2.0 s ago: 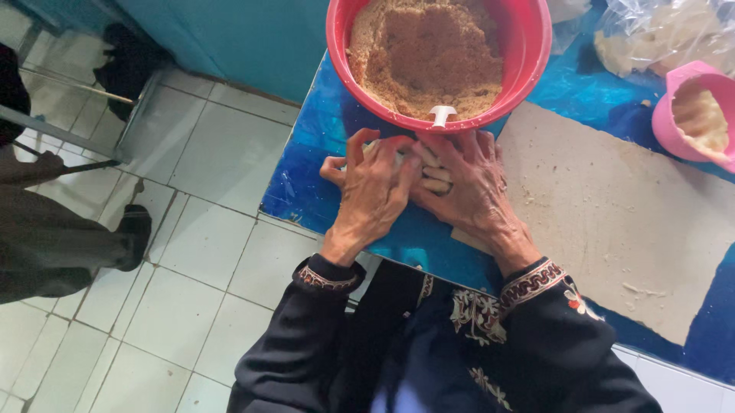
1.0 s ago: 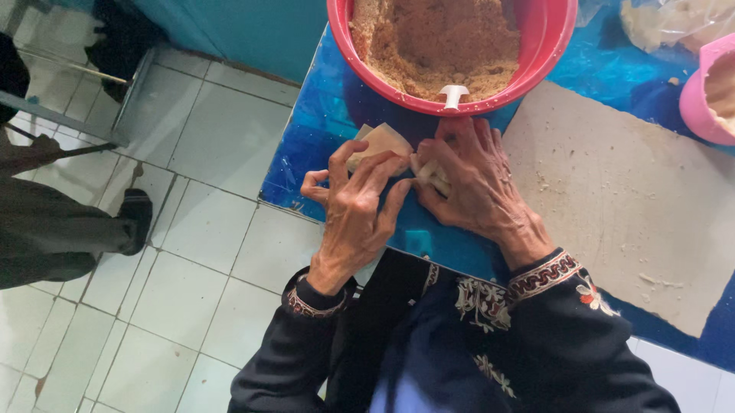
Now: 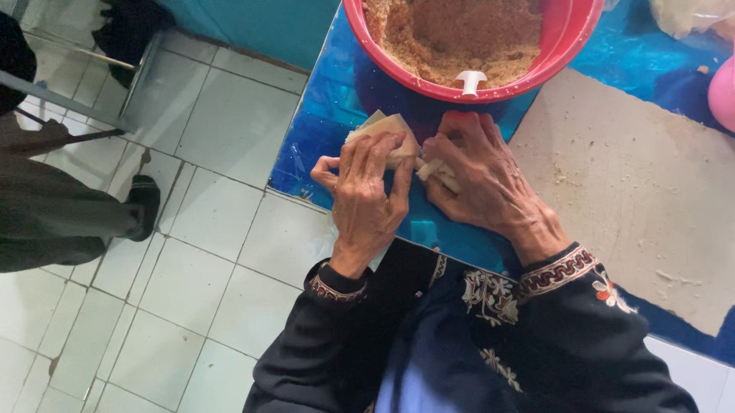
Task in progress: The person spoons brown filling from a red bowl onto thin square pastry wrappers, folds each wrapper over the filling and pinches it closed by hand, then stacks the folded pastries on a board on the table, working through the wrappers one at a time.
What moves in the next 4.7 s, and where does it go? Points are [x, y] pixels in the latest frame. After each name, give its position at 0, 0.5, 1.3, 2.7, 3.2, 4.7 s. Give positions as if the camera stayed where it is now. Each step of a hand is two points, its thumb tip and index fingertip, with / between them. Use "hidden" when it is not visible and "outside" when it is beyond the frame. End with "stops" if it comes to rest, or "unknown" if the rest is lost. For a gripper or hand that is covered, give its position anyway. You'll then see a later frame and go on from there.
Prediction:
bunch of rolled pastries: [439, 173] [439, 177] [520, 140] [415, 320] [352, 227] hidden
thin translucent plastic bag: hidden [319, 238] [319, 238] [322, 244] [324, 247] [372, 255]
left hand: [410, 158]/[396, 138] [411, 156]/[398, 139] [439, 190]/[433, 144] [375, 221]/[364, 201] [374, 264]/[375, 251] [388, 152]/[371, 119]
right hand: [434, 184]/[430, 148] [432, 185]/[427, 155] [526, 145]/[533, 119] [431, 329]/[414, 304] [335, 204]/[337, 200] [485, 276]/[474, 273]

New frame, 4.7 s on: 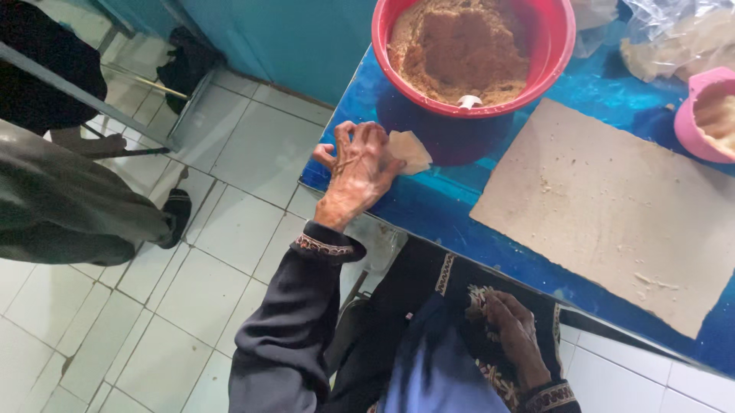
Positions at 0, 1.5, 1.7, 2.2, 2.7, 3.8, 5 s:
stack of square pastry wrappers: [404, 153] [588, 327] outside [707, 295] [732, 304] [730, 308] [569, 304]
left hand: [400, 164]/[388, 136] [522, 255]/[526, 209] [521, 215]/[518, 158] [525, 269]/[509, 189] [525, 322]/[535, 246] [429, 218]/[412, 157] [532, 351]/[532, 305]
right hand: [486, 290]/[477, 288] [612, 343]/[609, 318] outside [715, 312]/[727, 296] outside [731, 329]/outside [604, 316]/[571, 290]

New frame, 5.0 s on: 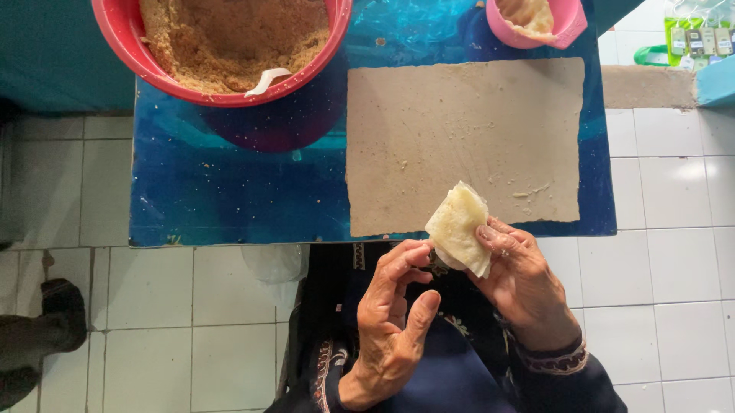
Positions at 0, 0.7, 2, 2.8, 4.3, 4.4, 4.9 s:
stack of square pastry wrappers: [461, 228] [440, 278] [418, 284] [408, 271] [390, 138] [391, 136] [399, 140]
thin pastry wrapper: hidden hidden [451, 277] [478, 283] [445, 83] stops
left hand: [436, 297]/[422, 252] [419, 289]/[426, 269] [409, 288]/[422, 274] [412, 279]/[412, 248] [388, 153]/[393, 128] [391, 153]/[393, 127] [398, 150]/[395, 121]
right hand: [488, 228]/[458, 213] [469, 270]/[440, 269] [465, 283]/[461, 275] [495, 293]/[483, 276] [418, 154]/[419, 132] [410, 160]/[410, 135] [408, 153]/[410, 128]

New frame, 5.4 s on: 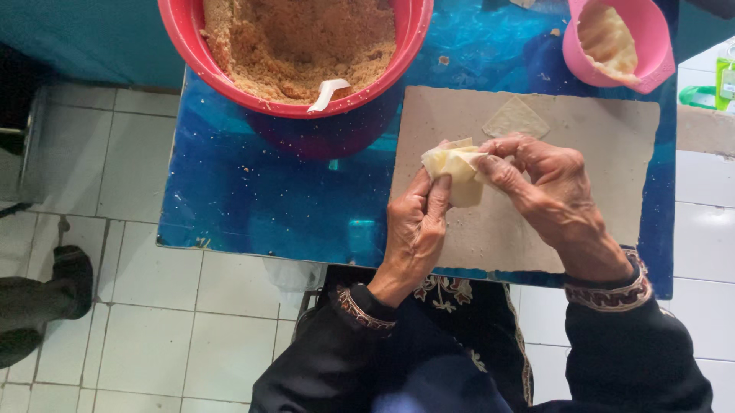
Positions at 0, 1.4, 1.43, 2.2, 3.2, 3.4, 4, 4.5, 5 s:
stack of square pastry wrappers: [454, 172] [455, 185] [454, 184] [449, 181] [452, 178] [453, 178] [436, 177] stops
thin pastry wrapper: [465, 162] [523, 147] [526, 146] [503, 159] [480, 160] [483, 160] [587, 99] [516, 131] [513, 134]
left hand: [452, 180]/[453, 147] [459, 184]/[455, 158] [457, 184]/[453, 158] [456, 183]/[450, 157] [469, 189]/[451, 150] [470, 190]/[454, 152] [447, 183]/[433, 150] stops
right hand: [484, 165]/[479, 154] [559, 150]/[551, 140] [564, 149]/[555, 139] [521, 156]/[517, 147] [492, 173]/[492, 161] [494, 172]/[493, 164] [595, 99]/[602, 90] [517, 150]/[525, 141] [518, 153]/[525, 141]

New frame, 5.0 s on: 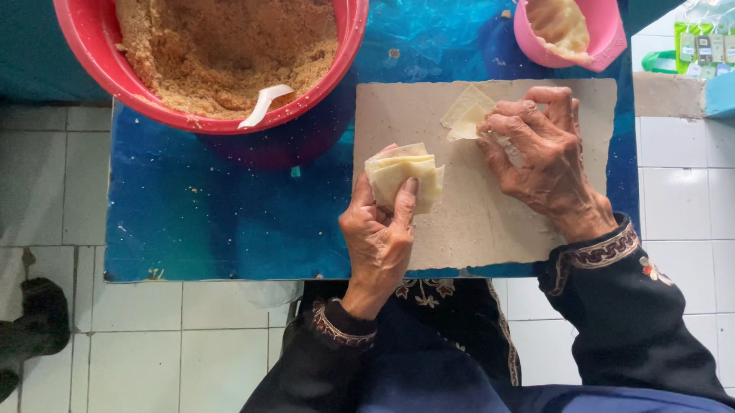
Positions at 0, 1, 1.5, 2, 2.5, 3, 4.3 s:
torn pastry wrapper piece: hidden hidden hidden [427, 175] [416, 169] [476, 166] hidden
left hand: [415, 183]/[395, 149] [420, 186]/[402, 149] [419, 184]/[398, 148] [420, 190]/[398, 141] [432, 195]/[395, 134] [422, 189]/[390, 133] [425, 191]/[396, 139]
right hand: [482, 140]/[487, 128] [488, 126]/[488, 120] [486, 141]/[488, 122] [432, 181]/[434, 161] [422, 178]/[424, 162] [490, 159]/[482, 155] unknown

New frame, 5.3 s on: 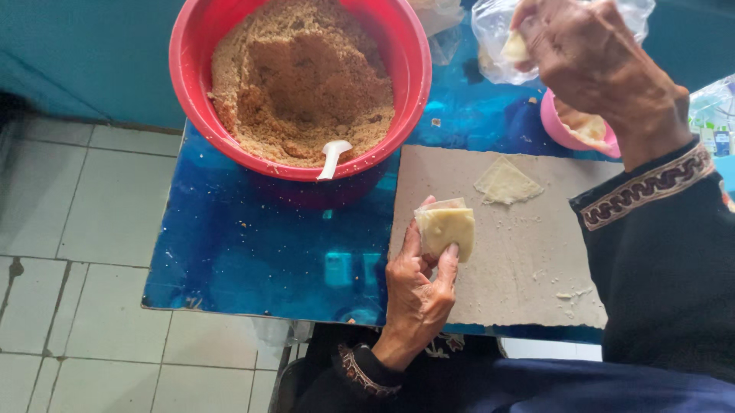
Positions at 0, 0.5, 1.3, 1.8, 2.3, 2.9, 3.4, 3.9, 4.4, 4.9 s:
stack of square pastry wrappers: [444, 229] [445, 229] [430, 210] [437, 210] [439, 215] [439, 215] [440, 218] [429, 223] stops
thin pastry wrapper: hidden hidden hidden [441, 212] [441, 224] [444, 216] [450, 221] [559, 168] [503, 192] [502, 195]
clear plastic bag of wrapper scraps: [511, 34] [511, 52] [511, 79] [511, 79] [511, 79] [511, 79] hidden hidden hidden hidden
left hand: [454, 250]/[432, 198] [454, 247]/[429, 196] [437, 237]/[415, 185] [441, 227]/[421, 183] [434, 230]/[428, 188] [428, 227]/[429, 189] [447, 230]/[428, 192] [430, 230]/[410, 192] [433, 232]/[413, 194] [432, 234]/[415, 195]

